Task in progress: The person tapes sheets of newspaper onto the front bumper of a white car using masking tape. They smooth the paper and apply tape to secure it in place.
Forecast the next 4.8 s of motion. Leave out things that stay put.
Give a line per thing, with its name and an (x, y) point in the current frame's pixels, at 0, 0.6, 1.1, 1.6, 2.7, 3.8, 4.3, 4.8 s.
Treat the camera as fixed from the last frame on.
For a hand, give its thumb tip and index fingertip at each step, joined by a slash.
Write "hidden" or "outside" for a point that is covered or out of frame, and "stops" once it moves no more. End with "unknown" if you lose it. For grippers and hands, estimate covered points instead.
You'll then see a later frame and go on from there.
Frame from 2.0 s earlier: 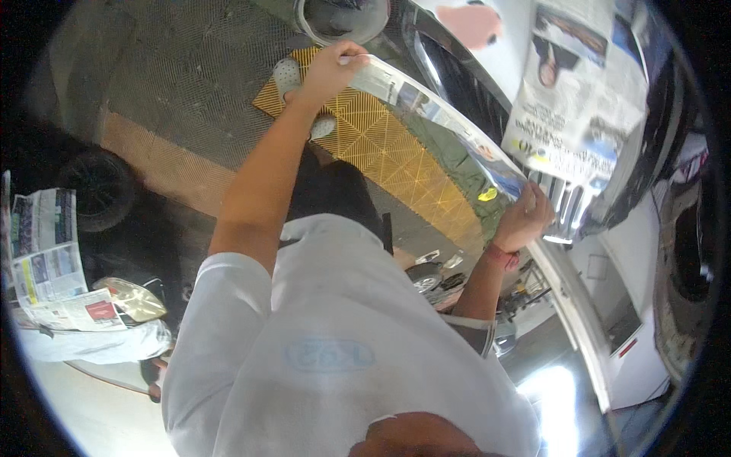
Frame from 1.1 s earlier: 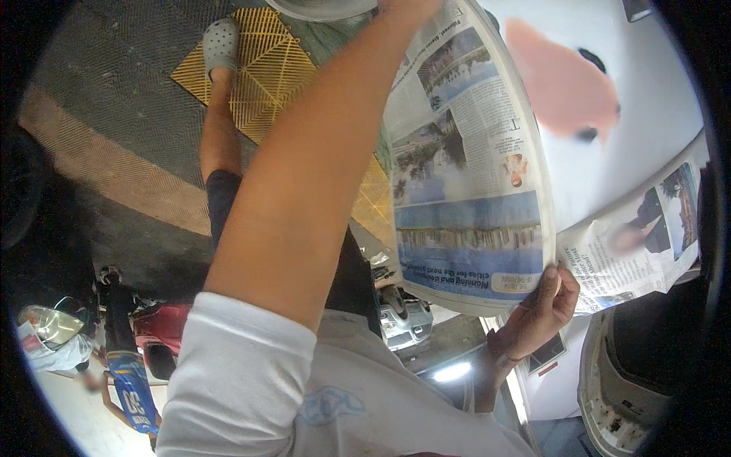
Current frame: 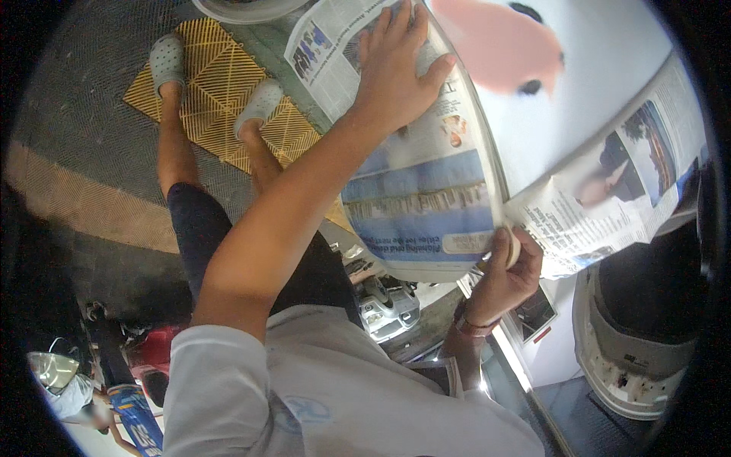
newspaper sheet with blue lake photo: (411, 143) (416, 153) (405, 149) (416, 156) (509, 296) stops
roll of masking tape: (512, 247) (507, 237) (511, 237) (509, 289) (416, 312) (422, 215) (448, 242) (454, 259)
left hand: (446, 60)/(417, 8) (473, 123)/(437, 41) (496, 185)/(457, 80) (504, 231)/(481, 150) (445, 296)/(437, 289) (441, 212)/(446, 199) (448, 232)/(458, 222) (458, 218)/(461, 216)
right hand: (503, 233)/(512, 230) (497, 223)/(510, 219) (502, 224)/(512, 219) (528, 292)/(530, 275) (422, 312)/(415, 298) (410, 207)/(414, 203) (444, 235)/(446, 232) (448, 253)/(448, 250)

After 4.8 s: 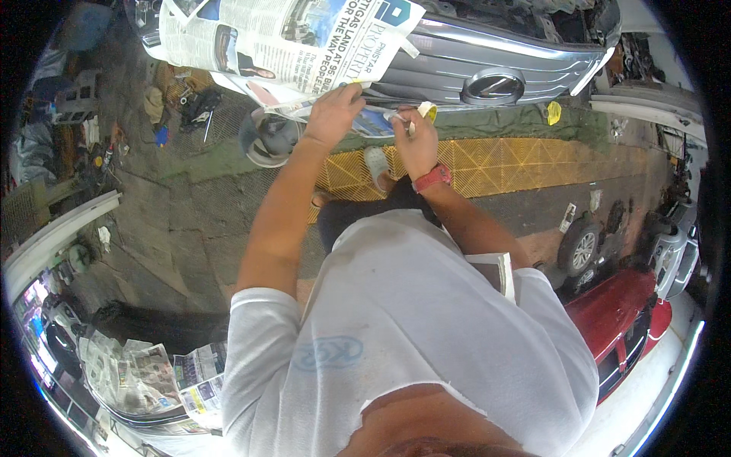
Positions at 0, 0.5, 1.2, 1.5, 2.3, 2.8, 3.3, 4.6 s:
roll of masking tape: (425, 113) (410, 105) (415, 107) (427, 106) (412, 136) (316, 142) (330, 163) (351, 227)
newspaper sheet with small car photos: hidden hidden hidden hidden (448, 279) (326, 269) (251, 205) (188, 270)
left hand: (354, 111)/(359, 106) (350, 93)/(348, 87) (353, 87)/(349, 85) (356, 86)/(350, 83) (417, 286)/(449, 262) (300, 256)/(305, 250) (218, 205)/(221, 193) (150, 296)/(149, 286)
right hand: (392, 121)/(399, 118) (379, 110)/(386, 109) (370, 86)/(383, 92) (374, 87)/(393, 102) (392, 153)/(398, 148) (304, 174)/(309, 167) (291, 176)/(300, 158) (375, 209)/(366, 206)

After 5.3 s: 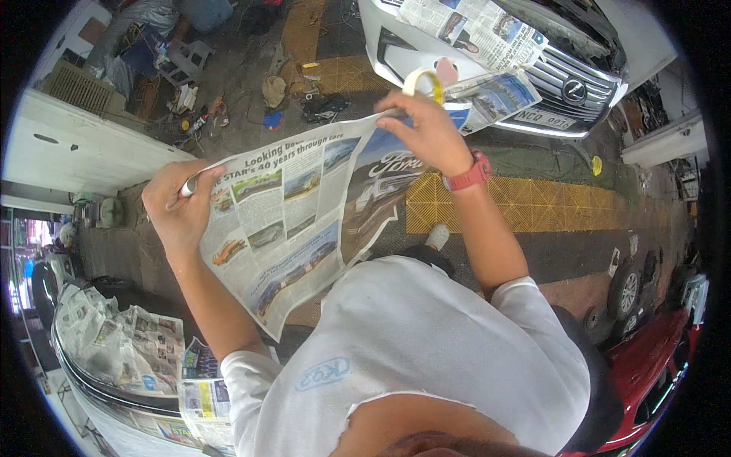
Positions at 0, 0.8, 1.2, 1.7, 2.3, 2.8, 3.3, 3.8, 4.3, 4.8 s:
roll of masking tape: (423, 89) (364, 121) (326, 164) (274, 230) (221, 308) (307, 167) (281, 177) (311, 133) (334, 119) (312, 164)
newspaper sheet with small car photos: (276, 217) (230, 238) (249, 211) (201, 201) (193, 130) (235, 173) (228, 170) (277, 180) (297, 161) (300, 178)
newspaper sheet with blue Ford ad: (383, 183) (318, 166) (378, 179) (382, 128) (236, 336) (257, 272) stops
left hand: (217, 168)/(207, 165) (289, 177)/(276, 183) (229, 202)/(225, 200) (138, 233)/(143, 232) (130, 119)/(139, 110) (171, 146)/(181, 130) (177, 163)/(185, 148) (274, 160)/(243, 114) (263, 139)/(265, 127) (299, 151)/(299, 156)
right hand: (379, 129)/(384, 109) (331, 169)/(335, 144) (397, 144)/(407, 141) (451, 129)/(465, 136) (246, 343)/(239, 340) (268, 230)/(270, 160) (260, 238)/(245, 198) (303, 178)/(308, 172) (323, 139)/(326, 97) (313, 184)/(309, 141)

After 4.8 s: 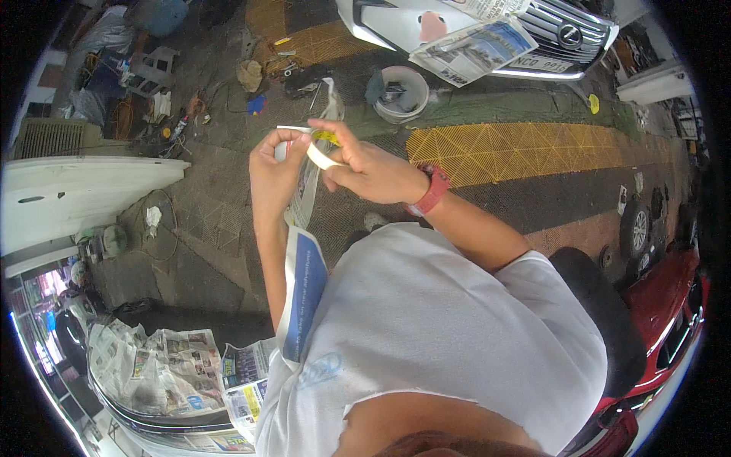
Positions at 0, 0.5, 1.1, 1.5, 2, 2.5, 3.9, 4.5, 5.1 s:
roll of masking tape: (324, 149) (347, 129) (321, 148) (394, 133) (365, 140) (357, 148) (463, 111) (462, 17) outside
newspaper sheet with small car photos: (311, 166) (317, 161) (313, 193) (287, 187) (272, 188) (268, 191) (363, 162) (417, 75) (423, 36)
left hand: (304, 136)/(305, 142) (306, 145)/(299, 133) (299, 160)/(298, 153) (227, 165)/(222, 164) (212, 175)/(206, 175) (192, 188)/(188, 185) (372, 146)/(378, 134) (414, 52)/(412, 38) (390, 50)/(391, 47)
right hand: (329, 171)/(315, 124) (340, 134)/(345, 131) (309, 151)/(316, 143) (390, 144)/(383, 115) (359, 142)/(343, 124) (353, 147)/(358, 155) (425, 122)/(441, 94) (442, 38)/(448, 35) outside

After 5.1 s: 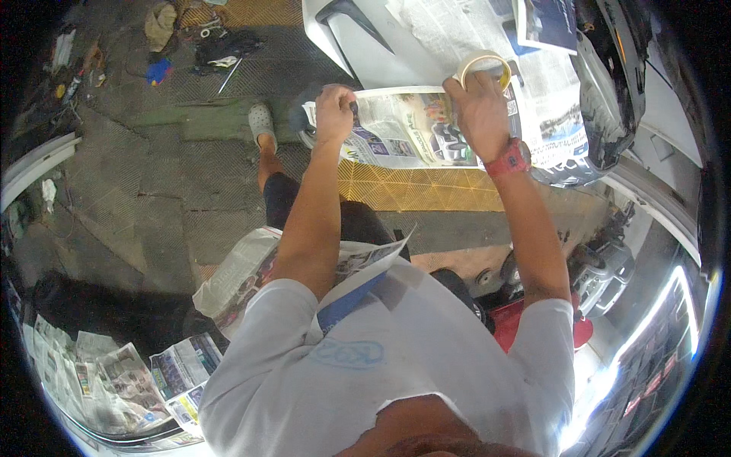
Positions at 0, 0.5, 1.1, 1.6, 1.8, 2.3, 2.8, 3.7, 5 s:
roll of masking tape: (484, 74) (467, 72) (489, 90) (493, 90) (518, 111) (515, 193) (443, 200) (405, 14) outside
newspaper sheet with small car photos: (405, 126) (399, 104) (405, 111) (412, 110) (427, 117) (440, 126) (425, 141) (377, 4) outside
left hand: (347, 99)/(350, 97) (369, 93)/(373, 81) (365, 82)/(359, 83) (386, 85)/(367, 79) (412, 91)/(392, 88) (435, 96)/(413, 83) (428, 78)/(419, 82) outside outside
right hand: (457, 97)/(452, 89) (438, 95)/(435, 84) (458, 107)/(441, 87) (461, 105)/(444, 81) (471, 113)/(478, 86) (478, 180)/(489, 179) (400, 202)/(410, 196) outside outside

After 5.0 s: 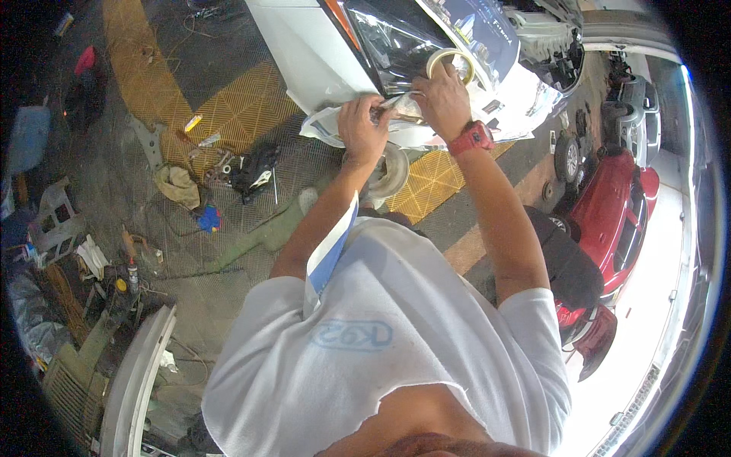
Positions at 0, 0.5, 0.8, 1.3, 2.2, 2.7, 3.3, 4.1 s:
roll of masking tape: (450, 67) (455, 70) (413, 129) (405, 127) (422, 143) (453, 118) (462, 105) (439, 54)
left hand: (396, 110)/(382, 105) (388, 101)/(376, 104) (392, 116)/(392, 107) (396, 132)/(391, 120) (381, 110)/(379, 102) (388, 106)/(383, 106) (393, 109)/(392, 100) (401, 117)/(393, 92)
right hand: (418, 96)/(416, 86) (415, 90)/(420, 70) (407, 143)/(421, 110) (399, 144)/(414, 106) (397, 153)/(405, 141) (414, 111)/(420, 115) (425, 107)/(425, 103) (404, 86)/(413, 73)

